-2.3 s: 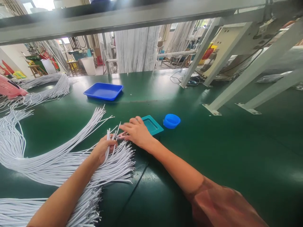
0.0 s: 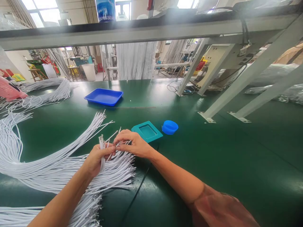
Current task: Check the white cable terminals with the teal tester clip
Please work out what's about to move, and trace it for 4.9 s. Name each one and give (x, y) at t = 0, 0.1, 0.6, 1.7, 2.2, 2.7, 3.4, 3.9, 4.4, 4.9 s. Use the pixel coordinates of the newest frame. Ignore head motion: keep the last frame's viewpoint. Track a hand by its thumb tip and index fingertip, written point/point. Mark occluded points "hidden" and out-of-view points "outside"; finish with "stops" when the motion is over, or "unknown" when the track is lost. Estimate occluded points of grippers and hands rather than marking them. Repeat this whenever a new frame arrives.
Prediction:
left hand: (116, 148)/(114, 151) (116, 149)/(116, 151) (119, 155)/(119, 155) (115, 146)/(115, 147) (117, 148)/(117, 139) (118, 147)/(117, 141) (119, 148)/(117, 144) (118, 147)/(116, 143) (117, 148)/(120, 150) (118, 151)/(116, 147)
right hand: (116, 148)/(114, 145) (118, 147)/(117, 147) (123, 144)/(118, 148) (118, 143)/(119, 148) (117, 143)/(117, 145) (128, 140)/(125, 139) (127, 141)/(128, 143) (131, 131)/(130, 121) (121, 139)/(120, 139) (118, 143)/(118, 142)

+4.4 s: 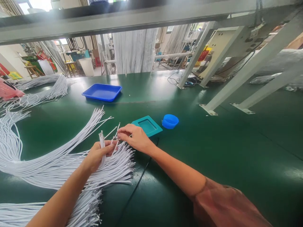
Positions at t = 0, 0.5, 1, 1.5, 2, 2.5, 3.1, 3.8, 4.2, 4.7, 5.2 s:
bunch of white cables: (103, 145) (102, 145) (103, 146) (102, 144) (102, 146) (102, 145) (103, 145) (103, 144) (104, 144) (106, 143) (108, 141)
left hand: (115, 144)/(118, 146) (116, 147)/(114, 143) (114, 148)/(112, 146) (113, 145)/(112, 146) (114, 148)/(113, 149) (114, 146)/(113, 149) (114, 147)/(112, 150) (114, 143)/(113, 147) (115, 144)/(116, 142) (117, 143)/(115, 137) (118, 144)/(116, 138)
right hand: (119, 135)/(118, 135) (115, 139)/(116, 139) (114, 141)/(115, 141) (115, 142)/(113, 133) (114, 144)/(114, 142) (116, 143)/(115, 141) (118, 137)/(112, 138) (116, 143)/(115, 145) (117, 141)/(118, 145) (125, 137)/(125, 138) (126, 136)/(127, 139)

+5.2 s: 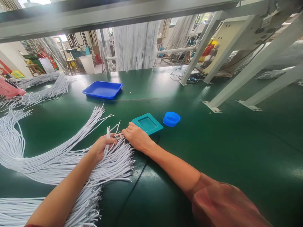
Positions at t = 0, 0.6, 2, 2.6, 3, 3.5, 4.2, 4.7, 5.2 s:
left hand: (117, 142)/(116, 136) (116, 141)/(115, 136) (114, 143)/(114, 136) (114, 142)/(115, 135) (116, 141)/(115, 135) (117, 142)/(115, 136) (118, 141)/(116, 136) (114, 140)/(115, 136) (113, 147)/(115, 153)
right hand: (126, 134)/(127, 137) (128, 125)/(127, 114) (117, 137)/(115, 139) (117, 138)/(115, 140) (126, 134)/(124, 134) (124, 134)/(125, 135) (124, 135)/(124, 133) (127, 125)/(125, 118) (112, 142)/(113, 142)

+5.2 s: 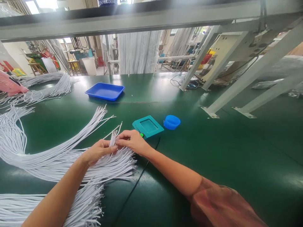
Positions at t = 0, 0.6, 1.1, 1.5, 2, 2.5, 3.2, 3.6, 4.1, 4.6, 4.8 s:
left hand: (117, 146)/(118, 152) (117, 144)/(117, 142) (117, 144)/(116, 145) (117, 142)/(117, 144) (117, 141)/(117, 142) (118, 141)/(118, 135) (120, 141)/(119, 134) (119, 140)/(119, 132) (117, 139)/(118, 132) (118, 141)/(118, 135) (120, 142)/(118, 137)
right hand: (116, 141)/(117, 141) (119, 138)/(118, 139) (119, 143)/(116, 140) (117, 137)/(116, 138) (119, 137)/(118, 139) (127, 135)/(127, 136) (126, 133)/(122, 131) (120, 135)/(119, 137) (120, 134)/(119, 137) (126, 135)/(127, 136) (126, 135)/(128, 138)

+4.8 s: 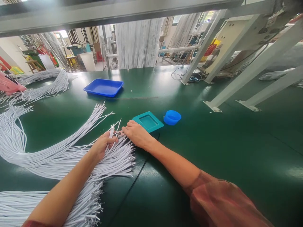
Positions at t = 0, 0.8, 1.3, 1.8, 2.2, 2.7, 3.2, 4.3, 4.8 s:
bunch of white cables: (111, 136) (110, 136) (100, 136) (104, 137) (107, 138) (107, 136) (105, 136) (106, 137) (108, 138)
left hand: (118, 139)/(117, 134) (116, 139)/(116, 133) (106, 131)/(107, 126) unknown
right hand: (125, 132)/(127, 134) (130, 122)/(128, 112) (107, 156)/(111, 145) (105, 168)/(113, 156) (116, 135)/(115, 134) (115, 134)/(116, 134) (115, 140)/(113, 127) (116, 135)/(117, 138) (117, 136)/(120, 139)

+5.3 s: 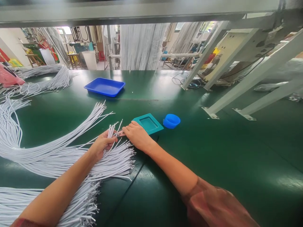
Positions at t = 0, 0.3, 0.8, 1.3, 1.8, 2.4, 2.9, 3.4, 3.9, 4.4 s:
left hand: (118, 139)/(117, 133) (118, 138)/(116, 134) (118, 138)/(116, 134) (114, 135)/(117, 136) (116, 136)/(117, 135) (117, 138)/(116, 137) (114, 136)/(115, 137) (116, 138)/(116, 140) (116, 136)/(115, 139) (117, 137)/(118, 134)
right hand: (126, 132)/(126, 133) (126, 133)/(127, 135) (131, 123)/(132, 113) (126, 124)/(124, 122) (118, 131)/(119, 133) (117, 133)/(119, 133) (117, 137)/(114, 124) (116, 133)/(117, 134) (118, 134)/(116, 136) (118, 134)/(118, 138)

